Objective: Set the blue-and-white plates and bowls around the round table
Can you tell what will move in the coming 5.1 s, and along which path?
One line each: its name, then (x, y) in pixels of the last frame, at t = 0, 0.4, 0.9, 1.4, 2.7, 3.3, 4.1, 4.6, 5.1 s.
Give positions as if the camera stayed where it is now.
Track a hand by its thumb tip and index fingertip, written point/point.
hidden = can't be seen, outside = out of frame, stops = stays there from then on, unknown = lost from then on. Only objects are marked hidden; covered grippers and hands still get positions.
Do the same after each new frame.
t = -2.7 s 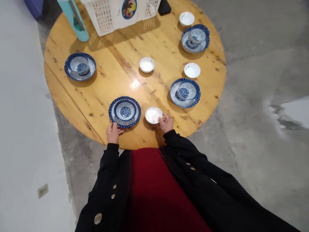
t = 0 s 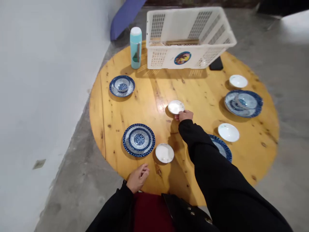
small white dish: (176, 107) (155, 133) (97, 157) (91, 139) (121, 108) (127, 105) (128, 106) stops
left hand: (149, 172)/(150, 167) (142, 154)/(143, 150) (93, 157)/(100, 156) (86, 142)/(93, 137) (118, 108)/(121, 109) (123, 106)/(127, 104) stops
right hand: (177, 113)/(176, 112) (165, 132)/(162, 129) (106, 161)/(109, 156) (97, 146)/(99, 143) (120, 115)/(122, 115) unknown

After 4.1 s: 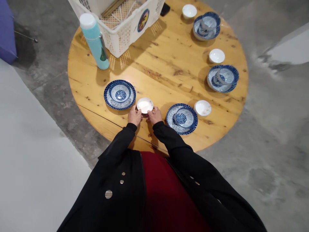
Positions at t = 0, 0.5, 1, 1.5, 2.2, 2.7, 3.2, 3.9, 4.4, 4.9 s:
blue-and-white plate with bowl: (182, 119) (182, 119) (182, 119) (182, 119) (182, 119) (182, 119) (182, 119) (187, 114) (194, 115) (194, 115)
right hand: (148, 112)/(150, 107) (147, 110)/(149, 107) (148, 110)/(149, 106) (148, 113)/(150, 110) (170, 146)/(167, 143) (244, 179)/(235, 174) (253, 182)/(245, 179) (283, 159)/(278, 158) (284, 142)/(277, 143) unknown

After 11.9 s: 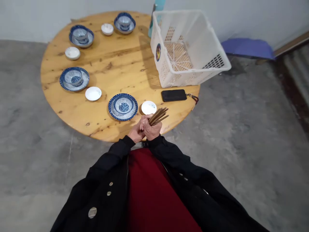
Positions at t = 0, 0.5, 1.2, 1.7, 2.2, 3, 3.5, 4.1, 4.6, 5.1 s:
bundle of wooden chopsticks: (154, 121) (146, 123) (147, 116) (142, 116) (142, 117) (127, 116) (108, 124) (107, 123) (109, 123) (129, 119)
right hand: (142, 117)/(141, 122) (138, 121)/(140, 124) (140, 99)/(144, 111) (146, 111)/(147, 113) (149, 112)/(149, 118) (155, 105)/(154, 109) (149, 104)/(149, 107) (146, 104)/(148, 105) (152, 103)/(153, 106) (136, 111)/(138, 114)

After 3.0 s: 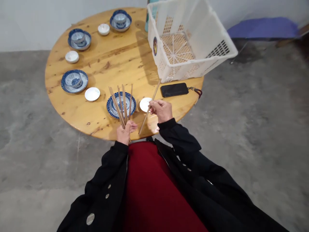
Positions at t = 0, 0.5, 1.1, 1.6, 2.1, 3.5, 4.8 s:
bundle of wooden chopsticks: (123, 115) (105, 124) (104, 123) (106, 122) (124, 117) (90, 129) (118, 147)
pair of wooden chopsticks: hidden hidden hidden hidden (134, 106) (121, 120) (129, 126)
left hand: (132, 120)/(132, 123) (115, 128)/(118, 131) (114, 127)/(117, 130) (114, 126)/(118, 129) (132, 125)/(134, 128) (99, 130)/(106, 129) (127, 151)/(130, 153)
right hand: (149, 102)/(149, 106) (147, 101)/(147, 104) (145, 102)/(146, 102) (150, 100)/(151, 103) (130, 109)/(133, 112) (118, 123)/(119, 124) (127, 127)/(130, 128)

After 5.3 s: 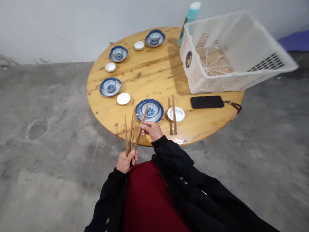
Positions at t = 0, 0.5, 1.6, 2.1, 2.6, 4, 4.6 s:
bundle of wooden chopsticks: (129, 142) (100, 135) (111, 102) (115, 103) (104, 102) (49, 97) (50, 95)
pair of wooden chopsticks: (141, 127) (115, 124) (127, 101) (128, 101) stops
left hand: (136, 149)/(138, 155) (101, 143)/(104, 148) (113, 107)/(114, 111) (115, 109)/(115, 113) (101, 104)/(106, 109) (51, 97)/(61, 101) (50, 94)/(61, 99)
right hand: (139, 126)/(142, 128) (102, 129)/(109, 134) (128, 91)/(128, 92) (127, 91)/(128, 92) (128, 90)/(126, 90) (85, 76)/(86, 77) (81, 74)/(83, 77)

